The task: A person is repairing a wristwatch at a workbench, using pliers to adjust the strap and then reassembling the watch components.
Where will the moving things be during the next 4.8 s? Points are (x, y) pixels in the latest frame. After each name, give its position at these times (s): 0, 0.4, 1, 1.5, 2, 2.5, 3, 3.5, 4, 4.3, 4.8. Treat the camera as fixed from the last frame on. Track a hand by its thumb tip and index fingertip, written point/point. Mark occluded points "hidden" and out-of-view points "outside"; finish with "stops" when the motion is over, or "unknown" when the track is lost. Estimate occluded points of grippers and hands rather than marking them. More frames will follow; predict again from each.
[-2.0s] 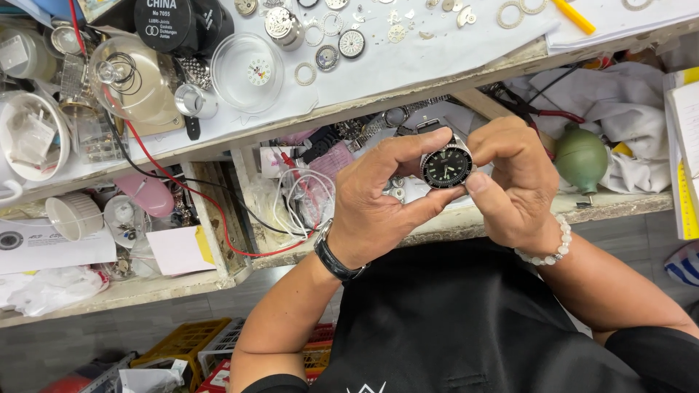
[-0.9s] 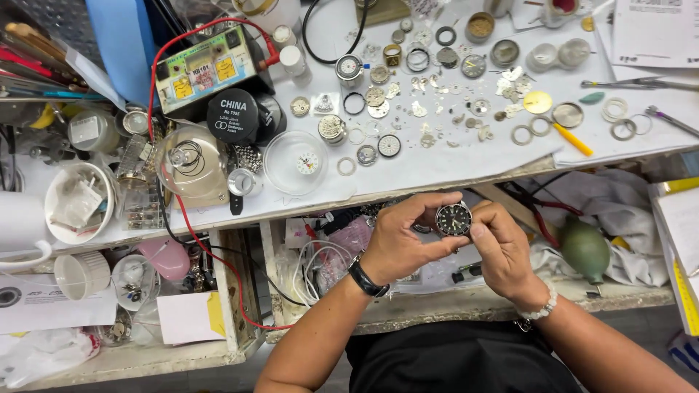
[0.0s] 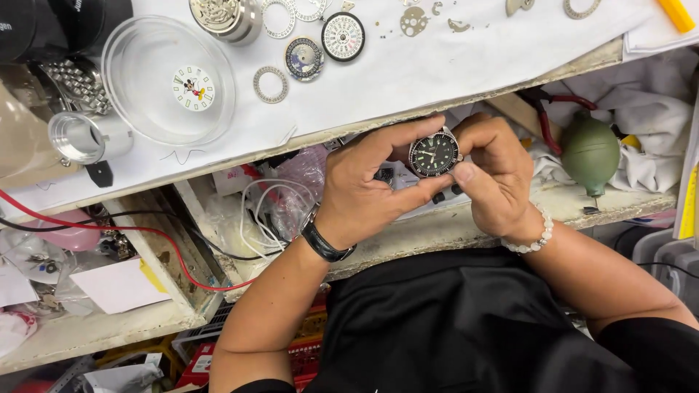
left hand: (448, 178)/(435, 122) (448, 179)/(435, 124) (448, 179)/(436, 126) (447, 179)/(437, 125) (448, 179)/(437, 125) (449, 181)/(437, 127) (451, 180)/(438, 128) (453, 180)/(440, 131) stops
right hand: (464, 165)/(457, 154) (471, 156)/(455, 167) (469, 157)/(455, 168) (469, 157)/(457, 166) (465, 165)/(458, 165) (474, 159)/(457, 157) (467, 161)/(461, 167) (472, 159)/(458, 172) (473, 158)/(459, 180) (471, 161)/(458, 176) (453, 175)/(454, 168)

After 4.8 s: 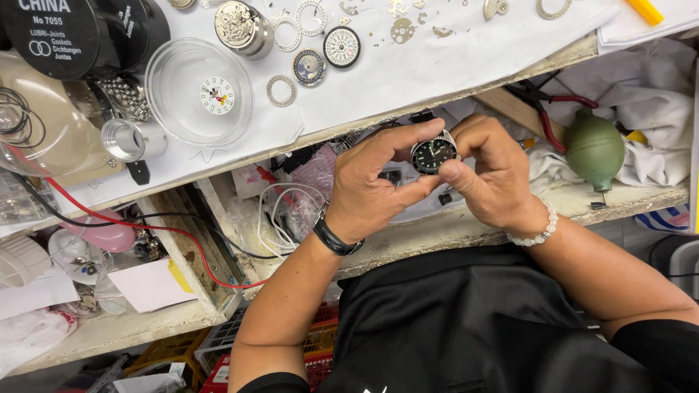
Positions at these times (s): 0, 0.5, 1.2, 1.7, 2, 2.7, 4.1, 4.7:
black dive watch with rubber strap: (435, 155) (434, 155) (434, 155) (453, 156) (497, 154) (474, 192) (482, 206) (488, 206)
left hand: (442, 170)/(433, 129) (447, 171)/(434, 127) (450, 180)/(432, 128) (461, 178)/(459, 153) (484, 184)/(520, 199) (491, 218)/(480, 171) (498, 235)/(500, 193) (502, 229)/(506, 187)
right hand: (448, 167)/(451, 163) (450, 164)/(463, 180) (455, 160)/(454, 157) (477, 149)/(476, 153) (527, 181)/(539, 154) (520, 201)/(490, 192) (519, 215)/(499, 201) (526, 213)/(506, 208)

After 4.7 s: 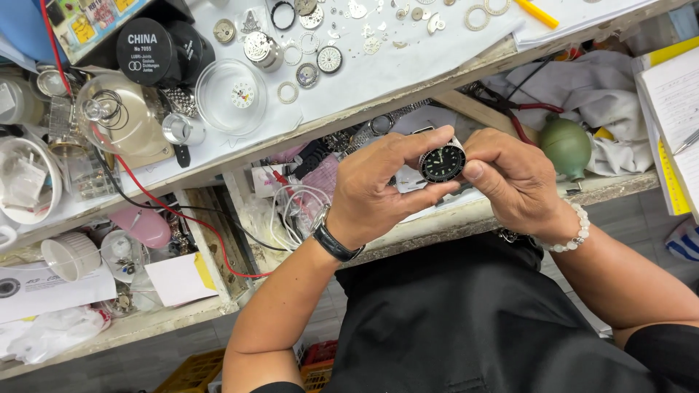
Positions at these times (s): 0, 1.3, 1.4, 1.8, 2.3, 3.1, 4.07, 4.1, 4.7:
black dive watch with rubber strap: (442, 163) (456, 177) (453, 176) (450, 157) (448, 162) (459, 173) (432, 172) (432, 173) (427, 154)
left hand: (457, 182)/(443, 134) (473, 199)/(460, 154) (471, 197)/(467, 149) (476, 175)/(462, 120) (470, 181)/(452, 127) (477, 199)/(455, 145) (469, 207)/(432, 145) (471, 212)/(434, 149) (385, 238)/(422, 124)
right hand: (473, 167)/(463, 171) (482, 182)/(476, 179) (474, 182)/(472, 178) (478, 158)/(471, 158) (475, 160)/(473, 155) (499, 175)/(487, 165) (462, 154)/(454, 167) (459, 154)/(454, 169) (434, 156)/(425, 132)

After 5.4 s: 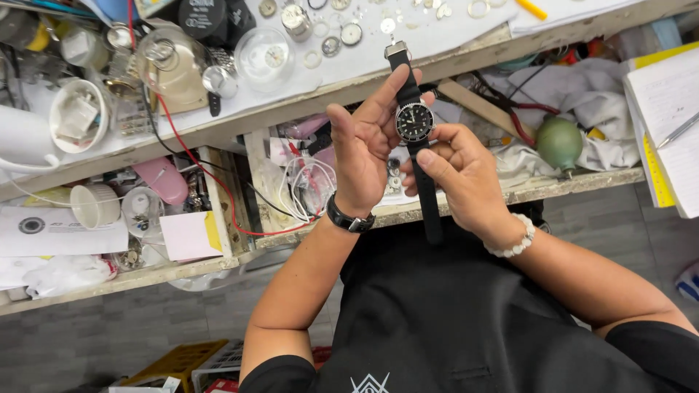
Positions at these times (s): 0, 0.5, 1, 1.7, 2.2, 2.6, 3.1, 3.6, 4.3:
black dive watch with rubber strap: (414, 122) (420, 130) (415, 124) (378, 149) (399, 149) (418, 121) (421, 102) (422, 104) (411, 115)
left hand: (332, 113)/(405, 70) (338, 136)/(402, 89) (326, 126)/(401, 79) (308, 82)/(337, 48) (386, 132)/(382, 95) (439, 130)/(430, 95) (431, 110)/(422, 79) (423, 104)/(426, 87) (425, 111)/(411, 97)
right hand: (423, 154)/(424, 141) (460, 102)/(424, 141) (455, 113)/(409, 133) (472, 151)/(483, 147) (428, 125)/(432, 110) (435, 124)/(452, 98) (492, 59)/(494, 67) (500, 57)/(493, 68) (423, 129)/(429, 93)

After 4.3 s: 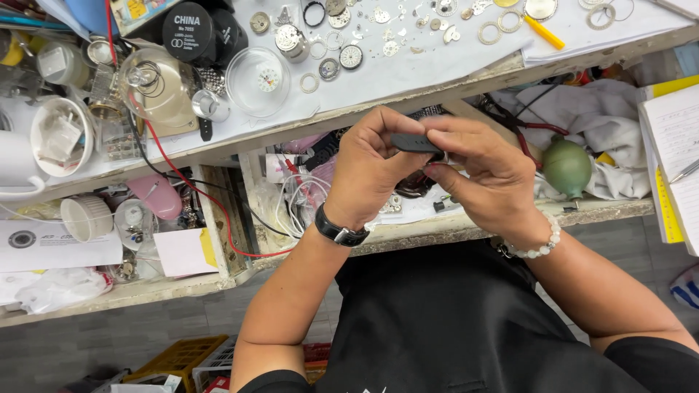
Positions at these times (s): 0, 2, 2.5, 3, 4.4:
black dive watch with rubber strap: (416, 155) (290, 158) (139, 142) (155, 152) (375, 76)
left hand: (431, 150)/(416, 134) (220, 157)/(263, 152) (6, 130)/(101, 125) (89, 157)/(122, 136) (365, 98)/(356, 59)

